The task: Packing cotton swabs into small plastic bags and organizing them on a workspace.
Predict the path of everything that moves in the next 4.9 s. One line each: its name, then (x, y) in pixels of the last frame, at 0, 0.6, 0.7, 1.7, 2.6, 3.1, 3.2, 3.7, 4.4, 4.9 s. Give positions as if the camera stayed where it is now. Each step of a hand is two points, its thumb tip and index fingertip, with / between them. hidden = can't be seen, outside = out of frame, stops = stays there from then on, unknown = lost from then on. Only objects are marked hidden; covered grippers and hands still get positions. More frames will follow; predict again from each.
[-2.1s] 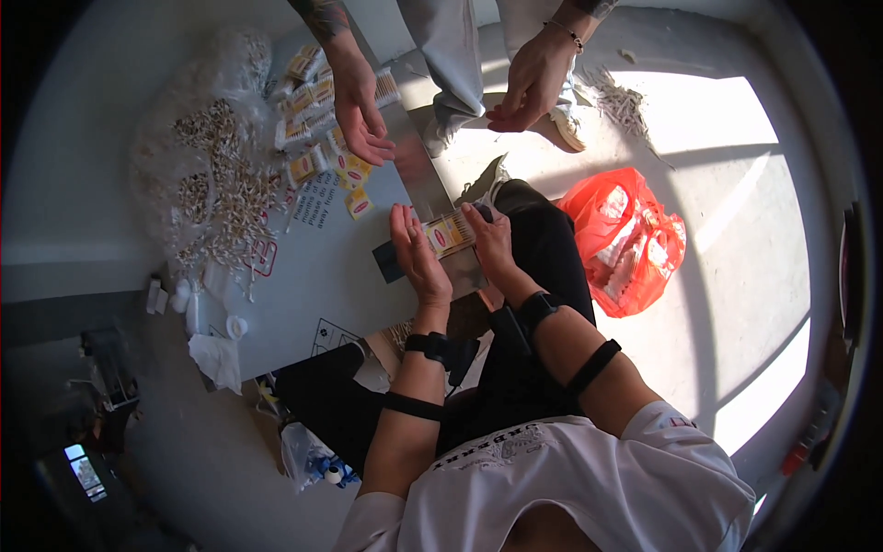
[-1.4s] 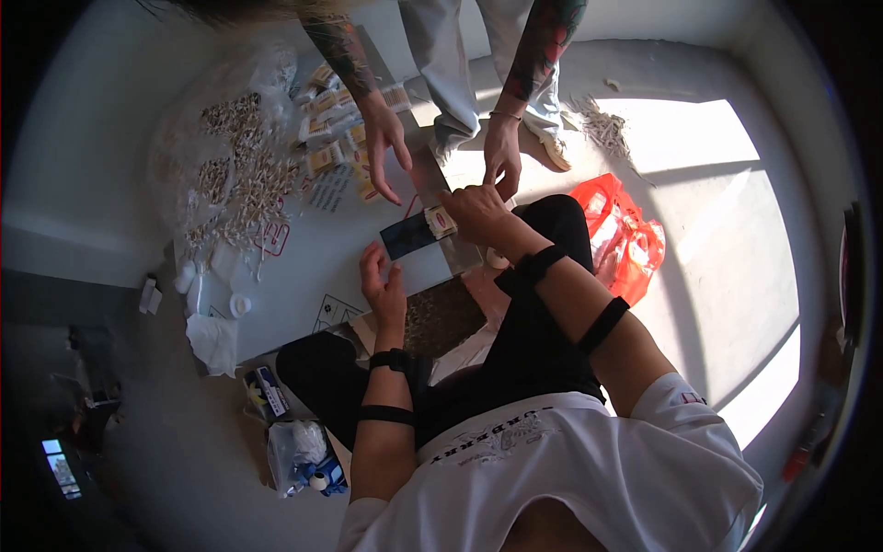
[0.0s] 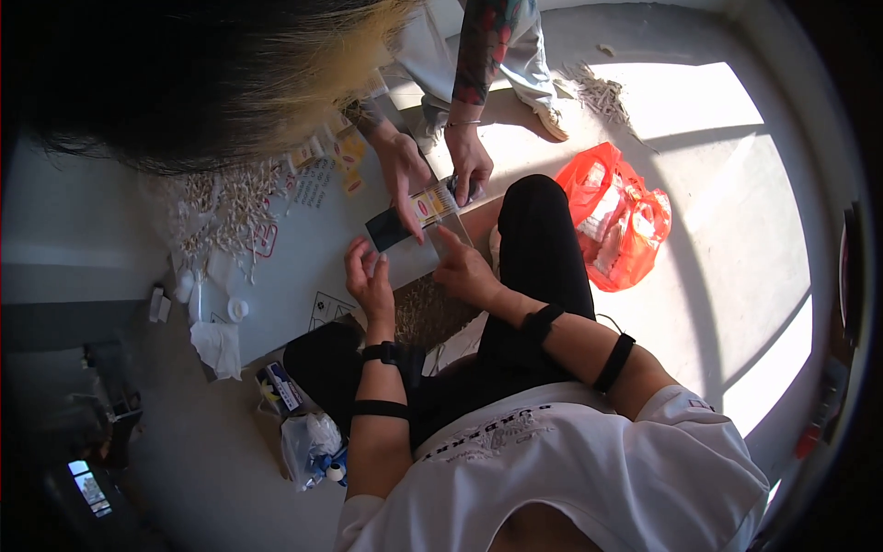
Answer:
right hand: (439, 273)/(441, 223) (449, 266)/(441, 222) (450, 264)/(443, 222) (450, 272)/(440, 224) (453, 270)/(443, 227) (453, 271)/(443, 228) (453, 270)/(444, 226) (447, 259)/(444, 218) (449, 239)/(441, 232) (448, 244)/(447, 248)

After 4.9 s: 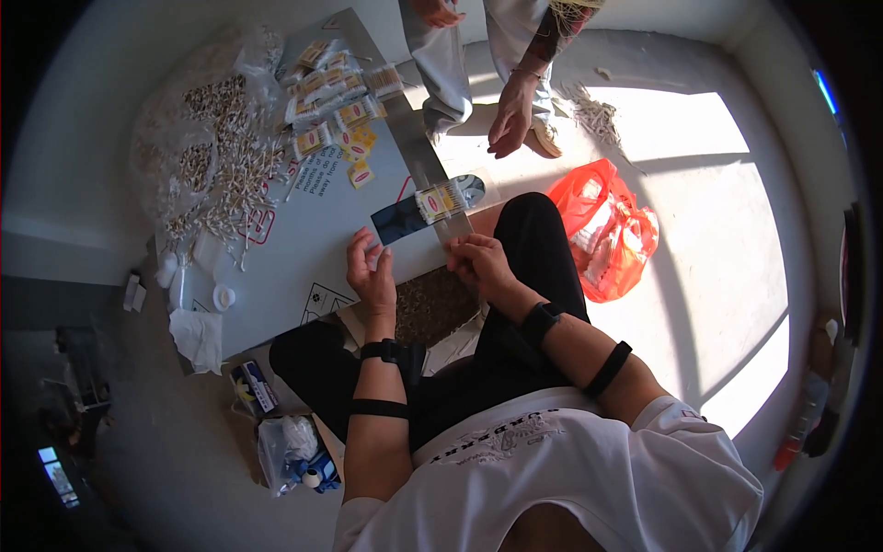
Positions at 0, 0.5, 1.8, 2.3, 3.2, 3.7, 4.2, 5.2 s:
left hand: (386, 249)/(374, 234) (386, 249)/(373, 235) (385, 250)/(371, 234) (449, 227)/(401, 200) (462, 225)/(417, 193) (463, 228)/(427, 192) (392, 302)/(378, 280) (331, 241)/(326, 237)
right hand: (452, 243)/(451, 247) (451, 244)/(447, 247) (488, 203)/(490, 211) (467, 179)/(462, 190) (454, 179)/(454, 184) (455, 180)/(453, 186) (453, 254)/(452, 251) (300, 180)/(304, 174)

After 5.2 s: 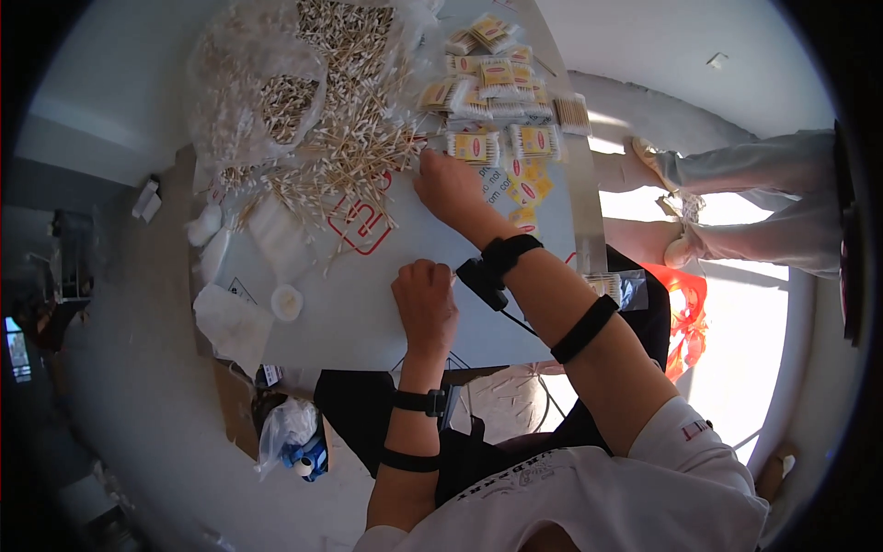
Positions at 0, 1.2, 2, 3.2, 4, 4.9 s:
small bunch of wooden cotton swabs: hidden (453, 264) (459, 266) hidden (464, 276) (465, 279)
left hand: (443, 278)/(441, 274) (427, 247)/(430, 232) (429, 274)/(430, 268) (369, 241)/(366, 231) (427, 253)/(428, 244) (401, 220)/(386, 223)
right hand: (421, 184)/(427, 178) (479, 280)/(478, 266) (485, 295)/(490, 289) (397, 223)/(402, 215) (463, 235)/(468, 233) (474, 263)/(484, 254)

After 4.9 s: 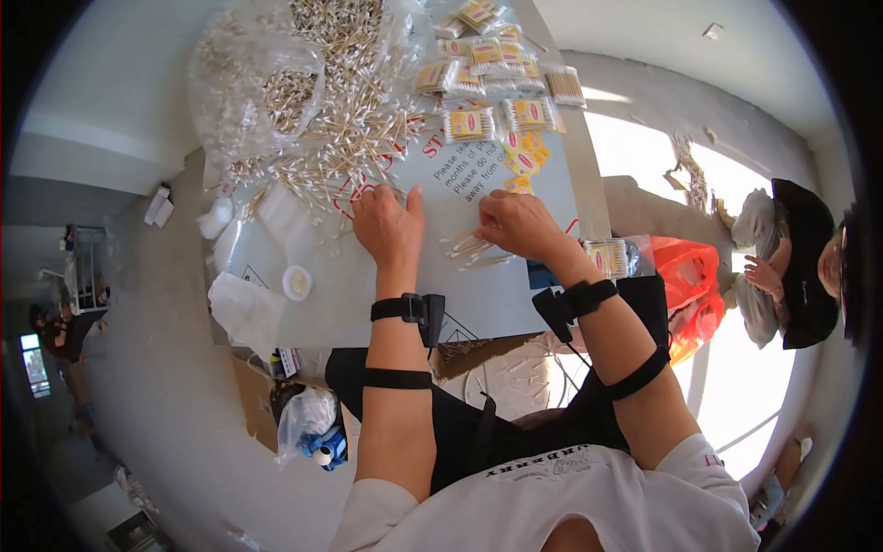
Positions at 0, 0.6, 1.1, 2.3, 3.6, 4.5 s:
small bunch of wooden cotton swabs: (476, 250) (461, 248) (482, 243) (511, 258) (483, 247) (492, 250)
left hand: (410, 194)/(395, 198) (399, 227)/(394, 228) (473, 239)/(459, 203) (513, 290)/(487, 238) (497, 280)/(461, 237) (390, 208)/(390, 201)
right hand: (483, 233)/(493, 224) (418, 182)/(422, 179) (489, 209)/(492, 210) (551, 247)/(538, 225) (501, 237)/(506, 234) (525, 326)/(528, 318)

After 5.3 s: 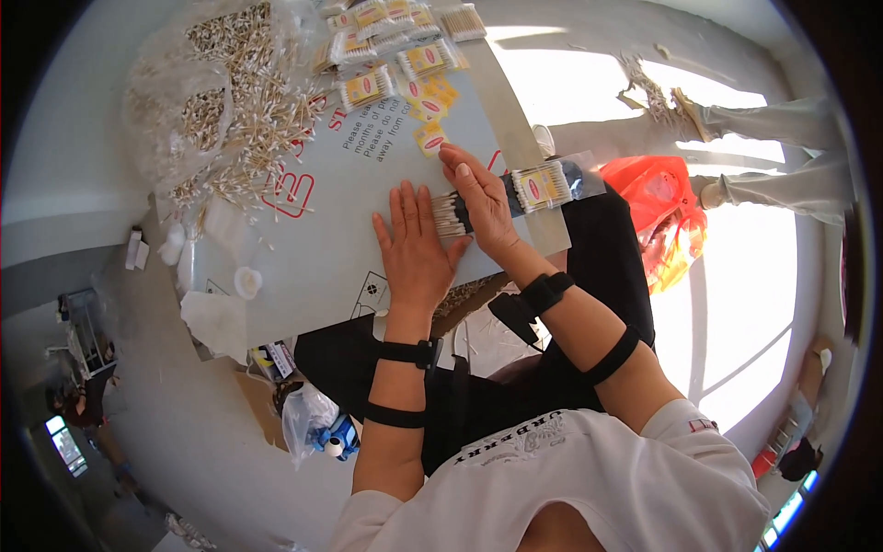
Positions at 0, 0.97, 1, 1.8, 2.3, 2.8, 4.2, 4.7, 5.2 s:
small bunch of wooden cotton swabs: (446, 214) (453, 201) (452, 201) (445, 202) (444, 200) (442, 200) (460, 201) (453, 203) (461, 203)
left hand: (455, 233)/(419, 188) (456, 214)/(414, 175) (459, 219)/(418, 178) (388, 206)/(364, 184) (319, 226)/(313, 218) (304, 206)/(299, 218) (472, 237)/(439, 186) (422, 198)/(391, 170) (480, 226)/(437, 181)
right hand: (460, 169)/(445, 152) (460, 179)/(452, 155) (461, 183)/(453, 159) (466, 181)/(459, 173) (469, 198)/(468, 197) (469, 194)/(467, 190) (464, 183)/(448, 157) (472, 166)/(462, 141) (467, 195)/(470, 194)

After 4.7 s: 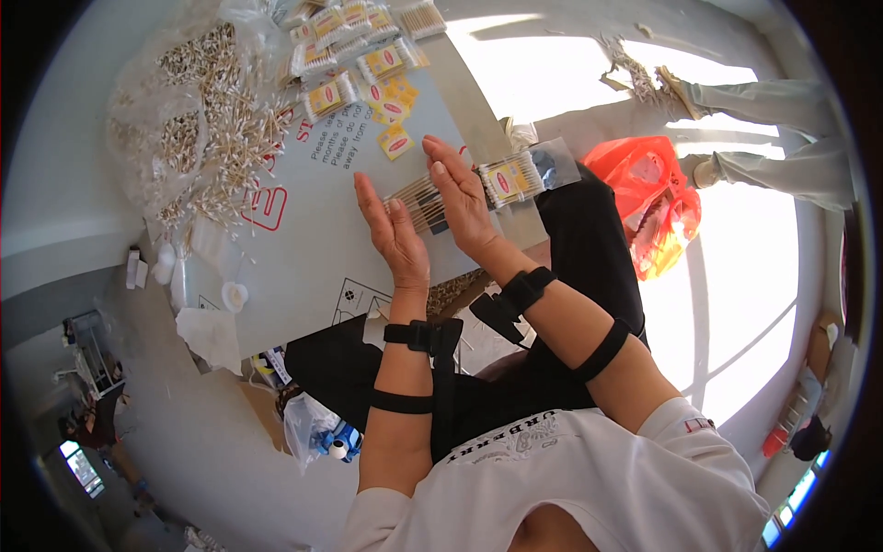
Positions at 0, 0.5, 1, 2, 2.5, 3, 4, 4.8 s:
small plastic swab bag with yellow label: (510, 179) (510, 179) (510, 179) (510, 179) (510, 179) (510, 179) (498, 180) (493, 183)
left hand: (388, 202)/(357, 177) (453, 225)/(406, 183) unknown
right hand: (437, 165)/(426, 141) (436, 195)/(440, 194) (439, 186)/(430, 178) (438, 225)/(431, 205) (444, 218)/(437, 207) (439, 226)/(426, 194) (496, 171)/(496, 131) (493, 172)/(495, 134)

